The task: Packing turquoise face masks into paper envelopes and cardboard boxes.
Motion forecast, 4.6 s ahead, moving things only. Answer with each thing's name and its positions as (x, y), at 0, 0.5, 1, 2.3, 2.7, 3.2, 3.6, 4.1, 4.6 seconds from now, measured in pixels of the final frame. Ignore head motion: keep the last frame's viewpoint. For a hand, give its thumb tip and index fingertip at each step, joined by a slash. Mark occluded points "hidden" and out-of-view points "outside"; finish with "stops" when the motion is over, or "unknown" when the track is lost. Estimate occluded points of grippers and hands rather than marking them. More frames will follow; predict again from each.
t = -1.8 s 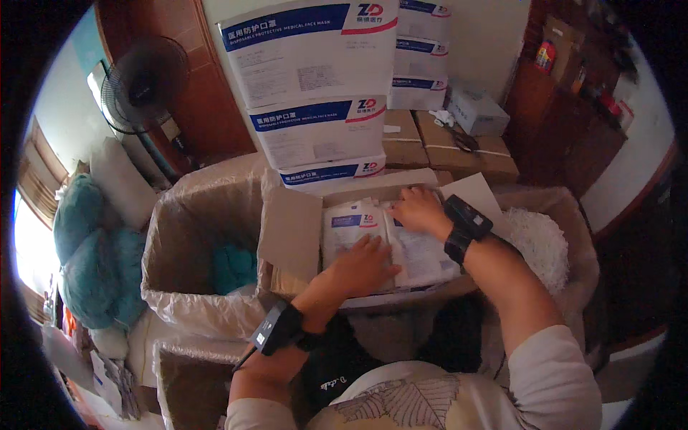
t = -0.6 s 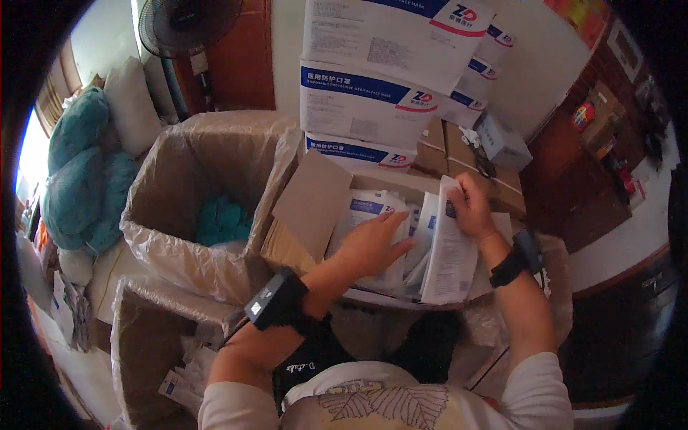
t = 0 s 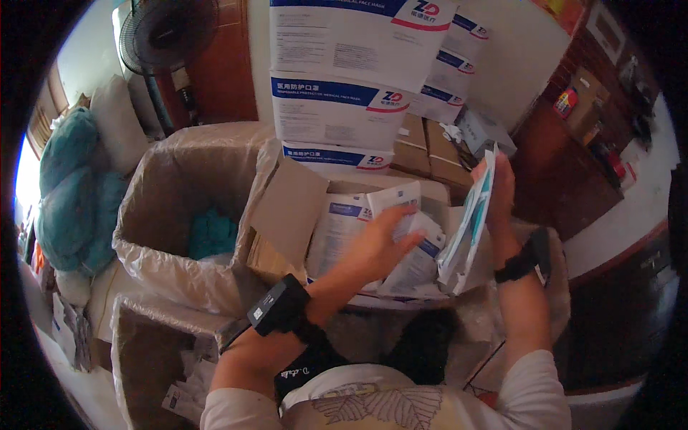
stack of white mask packets: (469, 224) (480, 233) (489, 234) (348, 204) (337, 250) (304, 301) (301, 339) (326, 366) (333, 367)
white mask packet with blue label: (417, 258) (427, 239) (419, 252) stops
left hand: (412, 234)/(403, 198) (413, 249)/(400, 239) (409, 247)/(406, 220) (330, 217)/(335, 203) (261, 235)/(292, 212) (225, 300)/(252, 269) (274, 379)/(257, 347) (321, 365)/(320, 353) (323, 361)/(322, 353)
right hand: (498, 158)/(483, 167) (499, 157)/(480, 171) (493, 157)/(475, 176) (397, 234)/(400, 205) (392, 283)/(396, 239) (361, 333)/(363, 310) (353, 352)/(351, 342) (349, 363)/(347, 353) (350, 349)/(343, 342)

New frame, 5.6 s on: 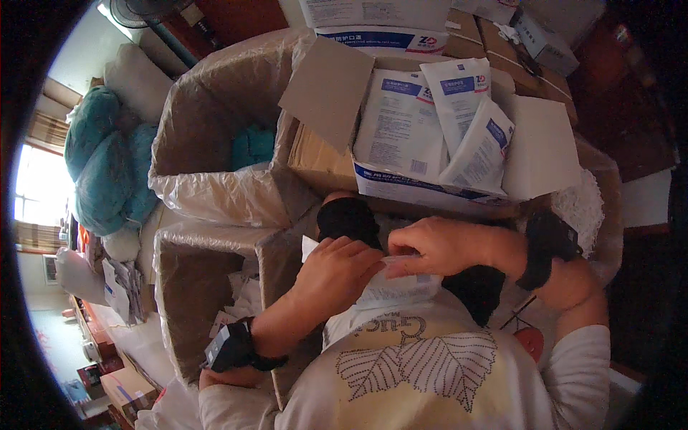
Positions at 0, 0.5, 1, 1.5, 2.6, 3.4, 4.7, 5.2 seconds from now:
stack of white mask packets: (382, 282) (377, 298) (381, 293) (362, 296) (352, 308) (381, 282) (378, 290) (351, 261)
left hand: (374, 271)/(375, 259) (384, 271)/(377, 275) (383, 256)/(382, 265) (350, 256)/(350, 261) (357, 278)/(355, 276) (391, 247)/(387, 244) (381, 240)/(372, 248) (325, 216)/(320, 224)
right hand: (394, 270)/(405, 259) (401, 277)/(410, 265) (397, 259)/(405, 253) (356, 268)/(366, 261) (362, 275)/(378, 275) (393, 223)/(396, 235) (407, 334)/(421, 318) (413, 328)/(431, 312)

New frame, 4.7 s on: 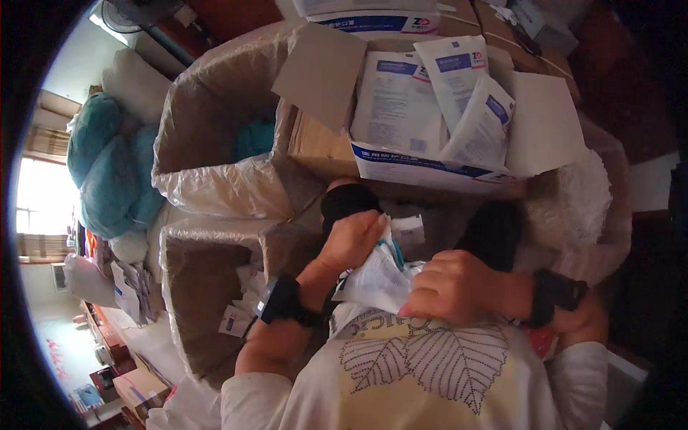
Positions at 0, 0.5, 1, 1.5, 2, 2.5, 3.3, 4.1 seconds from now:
stack of white mask packets: (382, 274) (353, 245) (369, 277) (359, 260) (367, 264) (362, 259) (358, 261) (356, 266)
bunch of turquoise face masks: hidden hidden hidden hidden hidden (461, 255) (420, 270) (409, 273)
left hand: (384, 224)/(375, 232) (326, 201)/(322, 210) (354, 228)/(347, 230) (318, 215)/(323, 221) (342, 247)/(336, 243) (328, 248)/(323, 243) (340, 256)/(338, 248) (333, 247)/(333, 241)
right hand: (412, 319)/(427, 302) (419, 313)/(437, 296) (378, 256)/(387, 242) (439, 251)/(443, 244) (394, 253)/(394, 244) (472, 194)/(470, 190) (373, 242)/(371, 235) (363, 245)/(365, 238)

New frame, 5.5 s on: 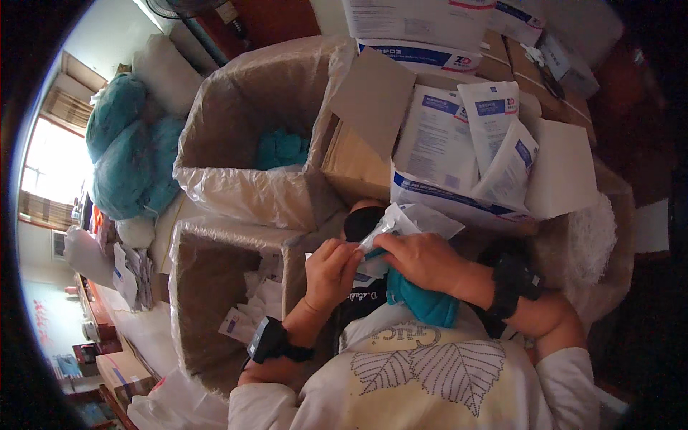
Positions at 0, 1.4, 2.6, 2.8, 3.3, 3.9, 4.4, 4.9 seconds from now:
bunch of turquoise face masks: (425, 297) (515, 263) (402, 181) (400, 185) (414, 191) (466, 179) (453, 180) (438, 134)
left hand: (359, 253)/(357, 248) (360, 176)/(367, 167) (382, 187)/(389, 171) (370, 182)/(374, 163) (386, 190)/(387, 156) (419, 191)/(431, 149) (450, 223)/(435, 174) (396, 167)/(401, 125)
right hand: (387, 259)/(385, 245) (551, 256)/(548, 225) (511, 227)/(509, 205) (494, 276)/(489, 268) (583, 200)/(562, 227) (527, 85)/(524, 105) (488, 89)/(494, 103) (509, 148)/(500, 106)

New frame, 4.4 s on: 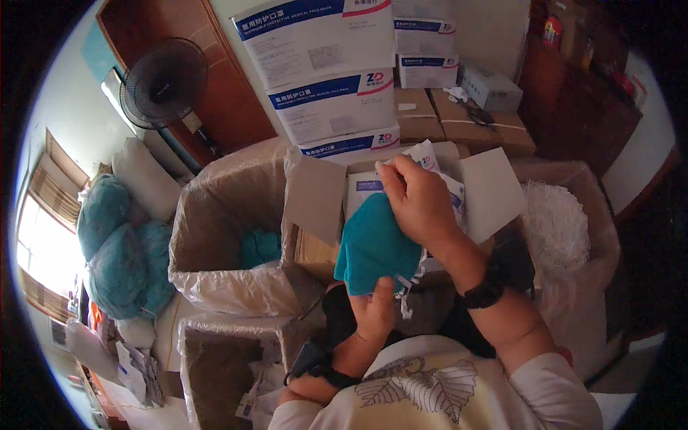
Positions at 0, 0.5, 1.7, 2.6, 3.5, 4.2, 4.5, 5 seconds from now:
bunch of turquoise face masks: (376, 245) (348, 220) (351, 217) (492, 71) (424, 73) (468, 37) (483, 50) (324, 264)
left hand: (383, 276)/(366, 245) (329, 250)/(326, 220) (330, 250)/(328, 230) (370, 268)/(387, 255) (443, 211)/(467, 200) (427, 223)/(437, 224) (418, 267)/(412, 238) (370, 372)/(405, 349)
right hand: (383, 170)/(394, 176) (394, 212)/(388, 182) (417, 211)/(404, 165) (550, 86)/(519, 66) (481, 65)/(449, 55) (521, 41)/(495, 23) (521, 54)/(502, 42) (353, 247)/(340, 245)

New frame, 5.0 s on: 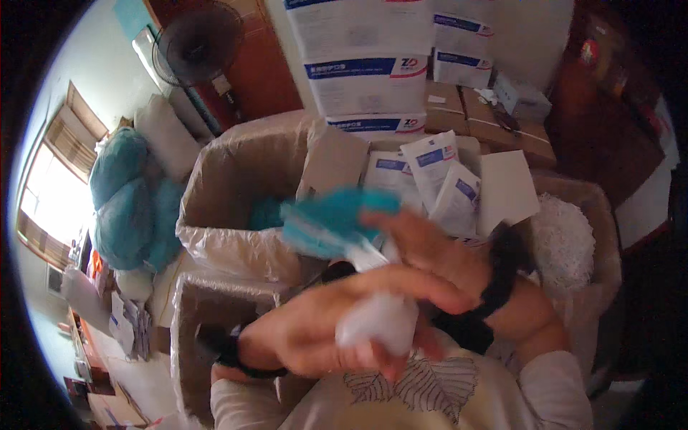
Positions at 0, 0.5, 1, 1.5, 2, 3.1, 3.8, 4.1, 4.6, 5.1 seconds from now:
bunch of turquoise face masks: (339, 220) (384, 266) (362, 257) (343, 250) (346, 252) (383, 249) (390, 313) (369, 268) (404, 249) (393, 250)
left hand: (367, 326)/(404, 311) (331, 250)/(342, 252) (352, 249)/(370, 239) (361, 249)/(375, 241) (363, 254)/(376, 248) (345, 247)/(363, 250) (373, 343)/(386, 362) (326, 249)/(339, 254) (349, 242)/(374, 233) (357, 249)/(381, 246)
right hand: (367, 213)/(354, 212) (393, 299)/(392, 319) (364, 264)/(360, 249) (379, 247)/(371, 246) (372, 255)/(367, 264) (368, 271)/(369, 287) (443, 357)/(452, 355) (437, 293)/(439, 310) (370, 267)/(363, 252) (376, 275)/(369, 270)

